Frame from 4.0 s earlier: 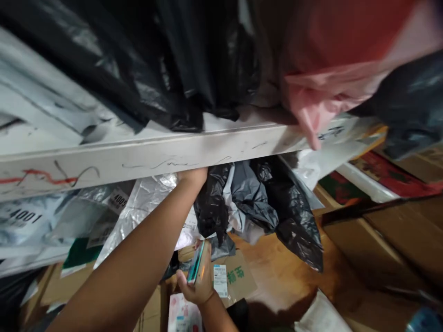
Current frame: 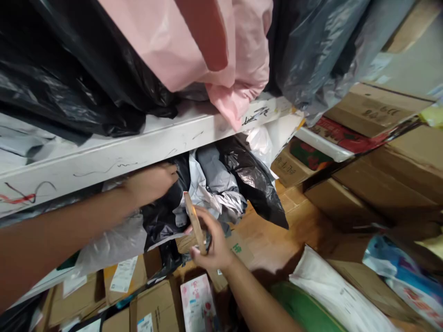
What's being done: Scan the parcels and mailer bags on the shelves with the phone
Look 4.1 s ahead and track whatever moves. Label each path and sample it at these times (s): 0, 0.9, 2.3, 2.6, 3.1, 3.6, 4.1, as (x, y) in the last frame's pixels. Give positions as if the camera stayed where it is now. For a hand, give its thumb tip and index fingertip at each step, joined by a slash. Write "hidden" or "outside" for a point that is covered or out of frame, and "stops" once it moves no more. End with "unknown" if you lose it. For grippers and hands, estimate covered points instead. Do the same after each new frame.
smartphone: (195, 223) (200, 269) (180, 267) (180, 266) (186, 266) (187, 298) (178, 298)
black mailer bag with white label: (165, 207) (156, 199) (154, 197) (155, 197) (154, 199) (152, 197) (153, 195)
left hand: (172, 185)/(176, 186) (186, 191)/(190, 198) (189, 191)/(191, 200) stops
right hand: (188, 250)/(185, 211) (205, 268)/(202, 248) (205, 260)/(185, 245) (205, 260)/(187, 247) (184, 309)/(188, 251) outside/(188, 272) outside/(182, 268)

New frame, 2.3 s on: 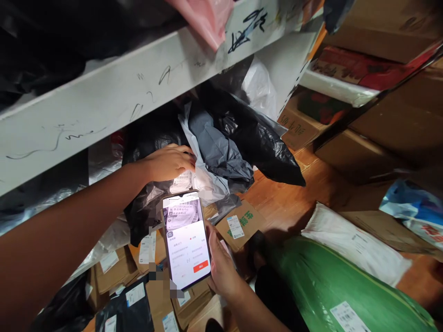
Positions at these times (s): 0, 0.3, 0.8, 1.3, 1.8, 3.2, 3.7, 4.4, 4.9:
smartphone: (187, 240) (186, 238) (192, 238) (200, 265) (189, 267) hidden hidden (225, 199) (213, 139)
black mailer bag with white label: (154, 180) (153, 178) (153, 181) (154, 179) (154, 176) hidden hidden (150, 203) (143, 203)
light blue-grey mailer bag: (201, 166) (201, 166) (201, 166) (201, 166) (201, 166) (201, 166) (201, 166) (189, 172) (186, 177)
right hand: (212, 230)/(190, 219) (211, 230)/(191, 220) (194, 277)/(192, 224) (204, 305)/(198, 242) (195, 311)/(191, 240) unknown

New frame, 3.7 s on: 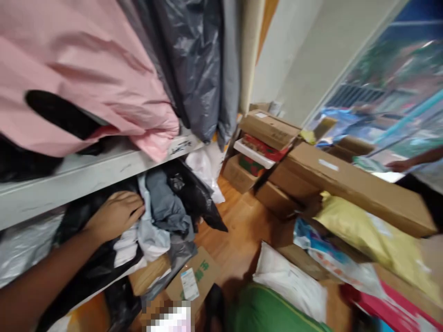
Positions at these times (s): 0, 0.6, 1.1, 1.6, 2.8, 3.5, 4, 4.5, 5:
smartphone: hidden (159, 253) (161, 199) (160, 191) (167, 225) (156, 266) (136, 314) (136, 326) (137, 322)
black mailer bag with white label: hidden (82, 267) (72, 268) (58, 272) (64, 273) stops
light blue-grey mailer bag: (147, 226) (143, 223) (138, 230) (127, 231) (124, 233) (113, 235) (115, 230) (116, 226) (116, 224)

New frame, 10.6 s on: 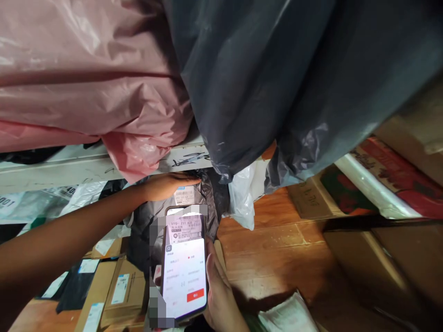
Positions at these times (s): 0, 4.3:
smartphone: (185, 265) (233, 250)
left hand: (178, 182)/(200, 182) (211, 194)/(219, 182)
right hand: (209, 253)/(193, 233) (209, 241)/(217, 228)

